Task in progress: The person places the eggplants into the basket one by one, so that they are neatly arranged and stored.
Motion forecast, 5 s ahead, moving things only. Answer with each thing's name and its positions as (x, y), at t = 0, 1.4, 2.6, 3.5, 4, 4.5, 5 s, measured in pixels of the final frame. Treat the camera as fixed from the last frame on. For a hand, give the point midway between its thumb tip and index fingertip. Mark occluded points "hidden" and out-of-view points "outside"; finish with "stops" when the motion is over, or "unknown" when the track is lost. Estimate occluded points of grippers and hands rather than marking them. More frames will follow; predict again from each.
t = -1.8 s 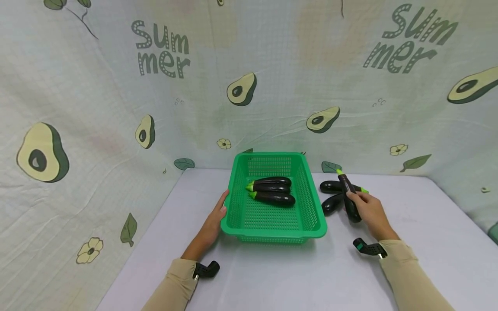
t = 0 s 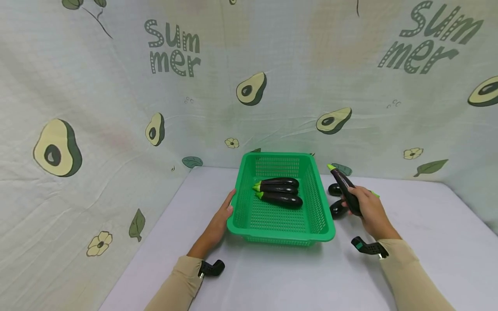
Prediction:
dark purple eggplant with green stem: (347, 191) (322, 174) (286, 178) (280, 195) (277, 199) stops
right hand: (352, 189) (326, 170) (290, 180) (282, 196) (280, 201) (285, 200) (284, 200)

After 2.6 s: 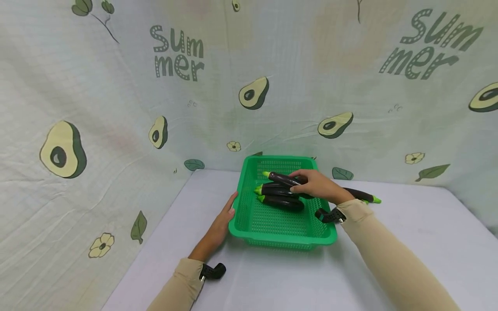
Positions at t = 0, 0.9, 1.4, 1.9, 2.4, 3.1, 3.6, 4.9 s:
dark purple eggplant with green stem: (288, 181) (282, 198) (279, 202) (279, 201) (280, 202) (279, 202) (281, 207) (281, 207)
right hand: (292, 183) (284, 199) (282, 204) (286, 204) (286, 203) (288, 198) (285, 191) (341, 182)

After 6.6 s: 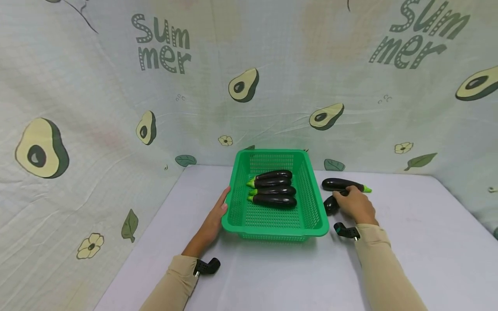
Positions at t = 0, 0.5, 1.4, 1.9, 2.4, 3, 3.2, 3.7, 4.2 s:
dark purple eggplant with green stem: (335, 201) (337, 202) (346, 188) (349, 182) (349, 178) (350, 178) (350, 177) (343, 175) (339, 175)
right hand: (347, 192) (345, 191) (357, 176) (362, 174) (360, 172) (360, 173) (359, 172) (352, 170) (346, 170)

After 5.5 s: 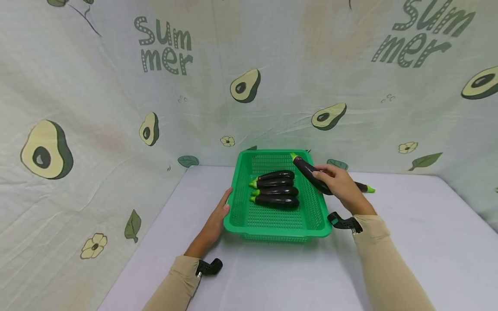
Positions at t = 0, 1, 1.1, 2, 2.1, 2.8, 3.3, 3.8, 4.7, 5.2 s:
dark purple eggplant with green stem: (313, 175) (280, 186) (280, 188) (275, 206) (275, 206) (276, 227) stops
dark purple eggplant with green stem: (359, 187) (359, 187) (359, 187) (359, 187) (359, 187) (359, 187) (359, 187) (359, 187) (338, 184) (336, 186)
right hand: (316, 171) (284, 187) (282, 189) (274, 205) (274, 206) (293, 176) (327, 166) (341, 174) (345, 185) (342, 179)

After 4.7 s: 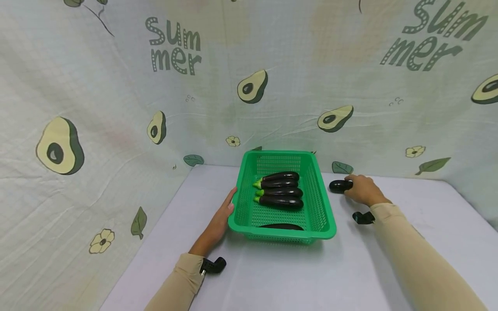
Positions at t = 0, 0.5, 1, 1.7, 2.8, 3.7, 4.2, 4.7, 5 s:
dark purple eggplant with green stem: (346, 186) (345, 187) (341, 190) (348, 202) (361, 195) (353, 191) (344, 189) (338, 187) (333, 184)
right hand: (351, 187) (348, 181) (343, 185) (351, 195) (364, 187) (358, 182) (349, 183) (344, 181) (339, 177)

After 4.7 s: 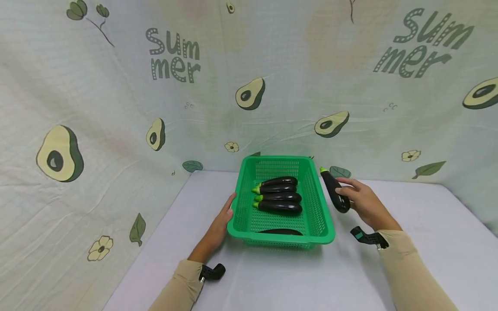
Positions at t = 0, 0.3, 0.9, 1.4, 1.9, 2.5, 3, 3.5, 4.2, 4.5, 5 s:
dark purple eggplant with green stem: (335, 191) (330, 188) (318, 185) (309, 187) (297, 191) (288, 198) (284, 203) (282, 204) (280, 219) stops
right hand: (341, 184) (337, 181) (324, 181) (314, 183) (299, 187) (291, 197) (287, 203) (284, 203) (282, 202) (285, 198) (288, 194)

